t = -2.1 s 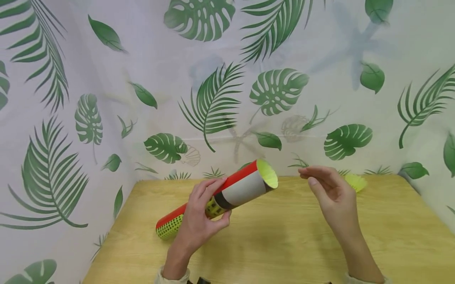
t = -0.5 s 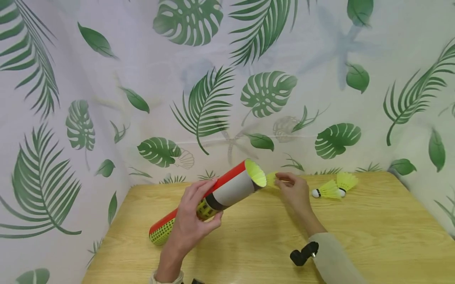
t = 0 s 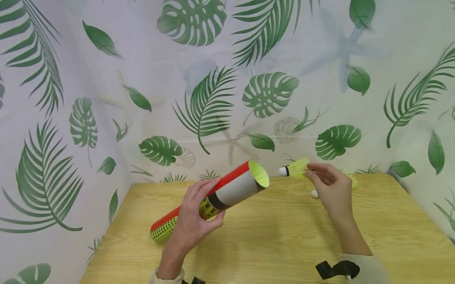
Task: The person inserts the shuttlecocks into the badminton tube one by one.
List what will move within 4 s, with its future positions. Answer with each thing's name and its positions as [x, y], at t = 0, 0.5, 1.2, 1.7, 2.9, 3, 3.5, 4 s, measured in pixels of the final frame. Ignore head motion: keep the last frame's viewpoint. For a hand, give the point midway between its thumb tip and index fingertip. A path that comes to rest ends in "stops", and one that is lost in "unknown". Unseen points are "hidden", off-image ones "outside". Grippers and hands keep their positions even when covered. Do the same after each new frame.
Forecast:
yellow shuttlecock: [295, 169] [315, 168] [313, 170] [286, 175] [272, 181] [272, 182] hidden hidden
left hand: [230, 192] [230, 192] [232, 193] [235, 195] [240, 198] [240, 198] [237, 196] [236, 195]
right hand: [308, 168] [329, 169] [330, 173] [305, 180] [279, 191] [279, 191] [305, 175] [336, 174]

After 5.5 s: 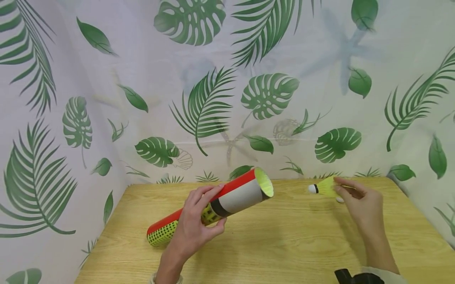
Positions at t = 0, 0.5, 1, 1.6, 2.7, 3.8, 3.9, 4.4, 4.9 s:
yellow shuttlecock: [324, 187] [326, 182] [316, 180] [284, 186] [277, 190] hidden hidden hidden hidden
left hand: [233, 198] [234, 199] [235, 199] [239, 201] [240, 203] [238, 202] stops
right hand: [332, 180] [338, 176] [329, 178] [295, 188] [281, 198] [326, 173] [333, 171] [348, 170] [347, 176]

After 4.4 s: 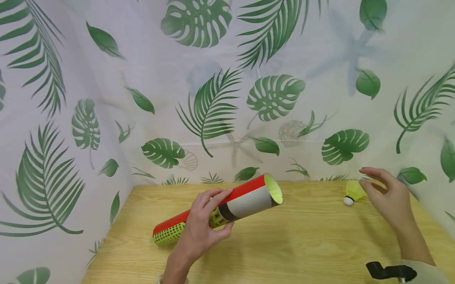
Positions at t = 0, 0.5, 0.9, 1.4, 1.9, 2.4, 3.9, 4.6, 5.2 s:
red and yellow badminton tube: [217, 211] [217, 212] [217, 211] [218, 211] [219, 212] [220, 213] [227, 216] stops
yellow shuttlecock: [353, 192] [353, 192] [354, 193] [353, 191] [362, 184] [373, 184] [298, 195] stops
left hand: [239, 201] [240, 202] [240, 202] [241, 202] [243, 203] [244, 204] [250, 207] stops
right hand: [356, 173] [355, 179] [353, 184] [358, 181] [367, 177] [368, 182] [297, 199] [294, 203] [300, 204]

